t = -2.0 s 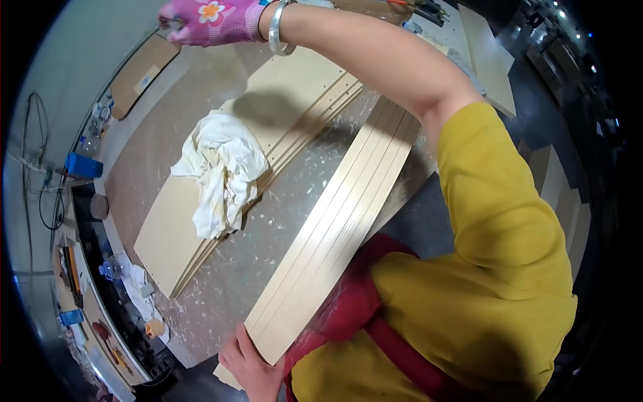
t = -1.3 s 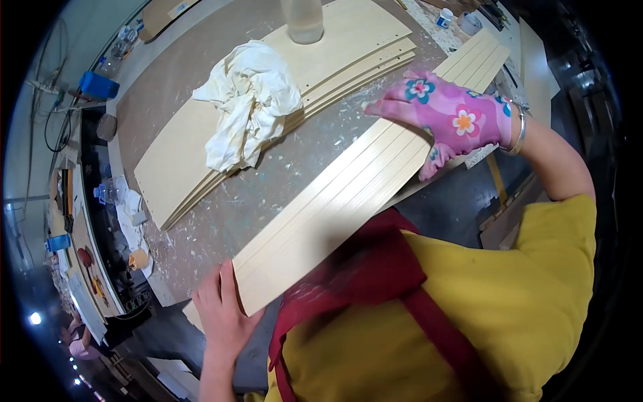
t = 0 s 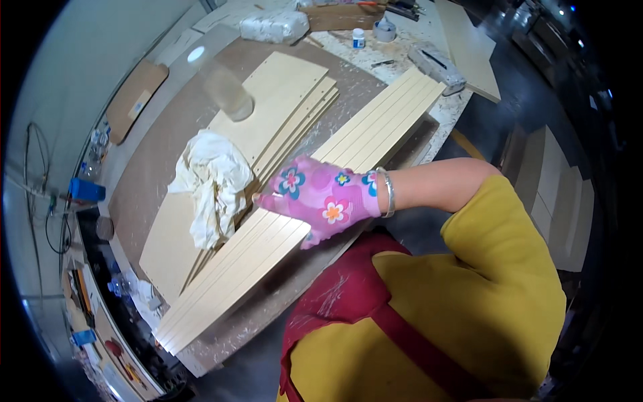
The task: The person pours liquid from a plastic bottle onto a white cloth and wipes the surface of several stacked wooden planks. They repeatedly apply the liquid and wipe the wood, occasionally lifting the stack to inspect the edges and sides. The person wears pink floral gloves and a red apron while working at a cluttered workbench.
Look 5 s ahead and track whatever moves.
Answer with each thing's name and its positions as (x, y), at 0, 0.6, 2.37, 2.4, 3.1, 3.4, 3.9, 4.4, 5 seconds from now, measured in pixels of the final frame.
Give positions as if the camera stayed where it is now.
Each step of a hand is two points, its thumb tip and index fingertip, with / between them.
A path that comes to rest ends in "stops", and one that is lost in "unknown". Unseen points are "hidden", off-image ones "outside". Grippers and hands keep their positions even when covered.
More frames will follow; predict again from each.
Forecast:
stack of long wooden planks: (291, 216) (289, 208) (262, 252) (262, 252) (254, 260) stops
left hand: (188, 338)/(135, 305) (170, 354)/(108, 321) (228, 324)/(174, 300) (217, 335)/(165, 315) (176, 315)/(176, 308) (180, 308)/(180, 300) (185, 302)/(186, 293) (188, 301)/(188, 291) (195, 307)/(190, 294)
right hand: (306, 239)/(262, 198) (306, 239)/(265, 195) (311, 98)/(293, 87) (316, 103)/(297, 92) (288, 238)/(233, 209) (296, 250)/(241, 249) (296, 251)/(237, 250) stops

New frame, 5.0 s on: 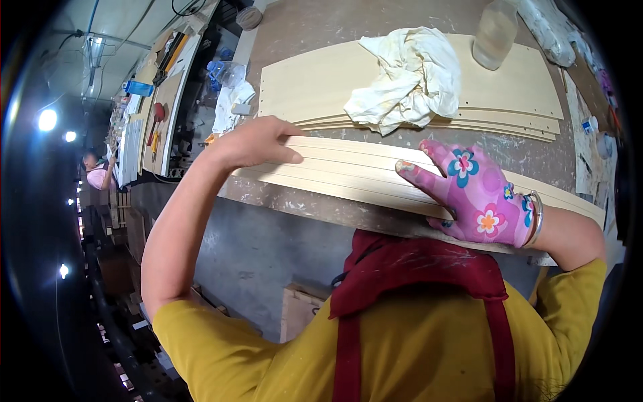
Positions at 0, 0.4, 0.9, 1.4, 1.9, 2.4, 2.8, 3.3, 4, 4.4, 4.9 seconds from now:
stack of long wooden planks: (382, 175) (384, 176) (384, 176) (382, 175) (395, 175) (375, 169) (368, 182) (426, 176) (520, 196) (525, 202) (525, 202)
white cloth: (408, 78) (408, 78) (408, 78) (408, 78) (408, 78) (390, 87) (318, 147) (461, 107) hidden (582, 140) (578, 130)
clear plastic bottle: (496, 32) (496, 32) (496, 32) (496, 32) (496, 32) (496, 32) (496, 32) (496, 32) (496, 32) (496, 32) (514, 46)
left hand: (298, 157)/(301, 140) (301, 159)/(316, 138) (293, 155)/(303, 138) (270, 184)/(270, 123) (277, 180)/(271, 122) (282, 178)/(276, 123) (281, 179)/(275, 130) (327, 201)/(342, 133) (341, 209)/(360, 133) (471, 45)/outside (508, 67)/(504, 32)
right hand: (439, 218)/(410, 168) (439, 218)/(410, 169) (440, 218)/(409, 167) (438, 219)/(411, 166) (529, 98)/(528, 85) (404, 63)/(401, 48) (362, 168)/(343, 155) (468, 191)/(470, 153) unknown

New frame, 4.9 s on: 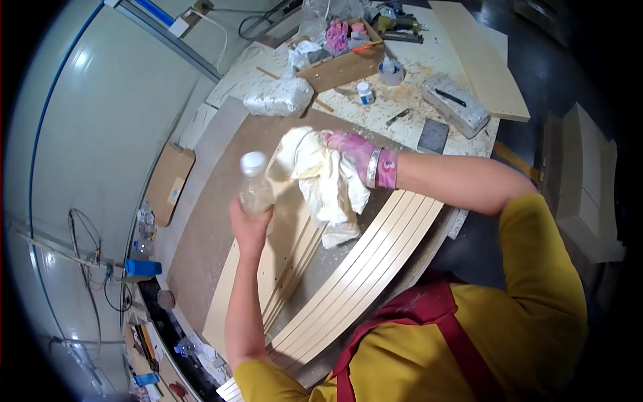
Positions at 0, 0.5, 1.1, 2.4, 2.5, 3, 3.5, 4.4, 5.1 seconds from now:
stack of long wooden planks: (354, 276) (354, 276) (354, 276) (354, 276) (372, 259) (379, 232) (360, 263) (367, 257) (367, 236)
white cloth: (323, 179) (329, 183) (332, 181) (335, 136) (358, 103) (441, 140) (430, 145) (420, 167) (459, 170)
clear plastic bottle: (255, 193) (250, 195) (243, 187) (251, 199) stops
left hand: (270, 208)/(244, 192) (234, 206)/(239, 175) (227, 194)/(242, 165) (366, 273)/(336, 225) (384, 285)/(364, 224) (394, 258)/(372, 199) (382, 281)/(360, 219) (394, 272)/(350, 219) (399, 257)/(356, 207)
right hand: (317, 140)/(307, 140) (315, 148)/(298, 152) (317, 141)/(305, 152) (329, 90)/(308, 95) (381, 44)/(355, 47) (434, 158)/(414, 154) (431, 186)/(424, 181) (434, 209)/(425, 202) (470, 171)/(461, 165)

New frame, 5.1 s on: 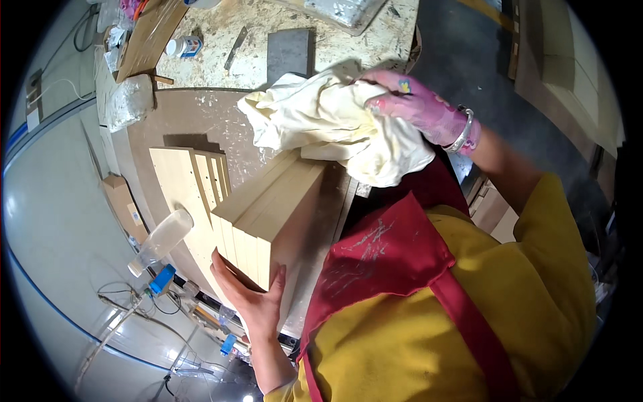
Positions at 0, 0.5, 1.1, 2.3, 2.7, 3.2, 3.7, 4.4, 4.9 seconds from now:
stack of long wooden planks: (251, 246) (299, 266) (290, 271) (293, 275) (290, 278) (293, 276) (289, 276) stops
white cloth: (337, 121) (402, 121) (348, 143) (345, 148) (344, 134) (347, 128) (338, 126) (343, 132) (364, 115)
left hand: (283, 270)/(214, 250) (322, 291)/(263, 274) (324, 292)/(256, 275) (326, 295)/(260, 277) (326, 296)/(259, 281) (328, 296)/(261, 277) (322, 295)/(257, 277) stops
right hand: (367, 104)/(354, 88) (453, 119)/(446, 105) (369, 207)/(361, 195) (376, 214)/(360, 201) (378, 199)/(369, 195) (378, 205)/(362, 193) (385, 174)/(369, 158) (371, 201)/(359, 189) (404, 161)/(392, 151)

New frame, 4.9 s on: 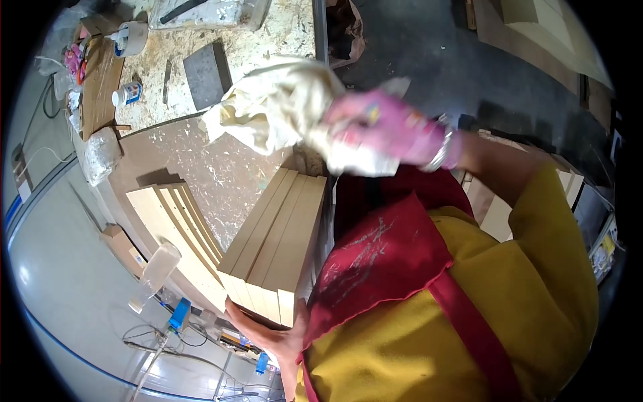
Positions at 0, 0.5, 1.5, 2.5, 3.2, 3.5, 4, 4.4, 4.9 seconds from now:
stack of long wooden planks: (261, 286) (263, 285) (264, 286) (274, 287) (271, 286) (266, 292) (272, 282) (269, 281) (264, 275)
white cloth: (281, 106) (271, 124) (271, 119) (266, 137) (257, 160) (252, 160) (271, 122) (269, 117) (276, 113)
right hand: (339, 140)/(326, 134) (328, 176)/(321, 170) (319, 162)/(314, 159) (312, 226)/(273, 203) (339, 262)/(289, 240) (319, 273)/(278, 259) (321, 225)/(296, 217) (313, 216)/(293, 214) (324, 124)/(319, 114)

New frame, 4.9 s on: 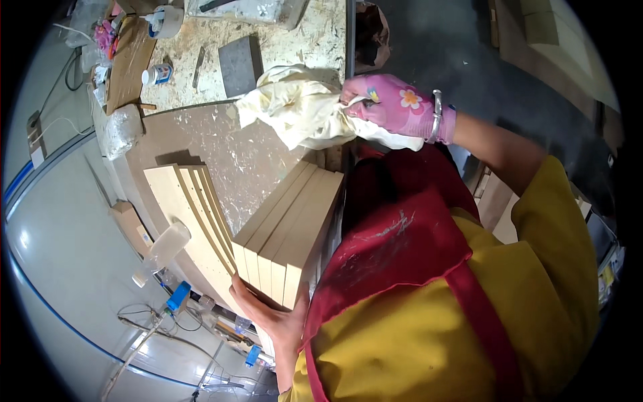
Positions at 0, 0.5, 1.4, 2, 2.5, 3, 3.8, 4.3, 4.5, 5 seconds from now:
stack of long wooden planks: (273, 259) (273, 262) (275, 275) (282, 304) (300, 294) (293, 276) (292, 277) (301, 278) (304, 272) (296, 273)
white cloth: (301, 109) (305, 111) (254, 142) (228, 127) stops
left hand: (300, 287)/(234, 272) (301, 288)/(233, 274) (307, 273)/(243, 261) (310, 281)/(246, 267) (316, 310)/(264, 301) (320, 289)/(253, 270) (324, 297)/(250, 277) (327, 291)/(257, 276) (327, 290)/(259, 275) (326, 286)/(268, 266)
right hand: (348, 123)/(344, 113) (356, 152)/(345, 146) (194, 196)/(167, 168) (340, 240)/(265, 169) (354, 257)/(284, 179) (337, 262)/(274, 213) (354, 176)/(356, 184) (360, 145)/(360, 154) (333, 118)/(325, 123) (224, 176)/(193, 139)

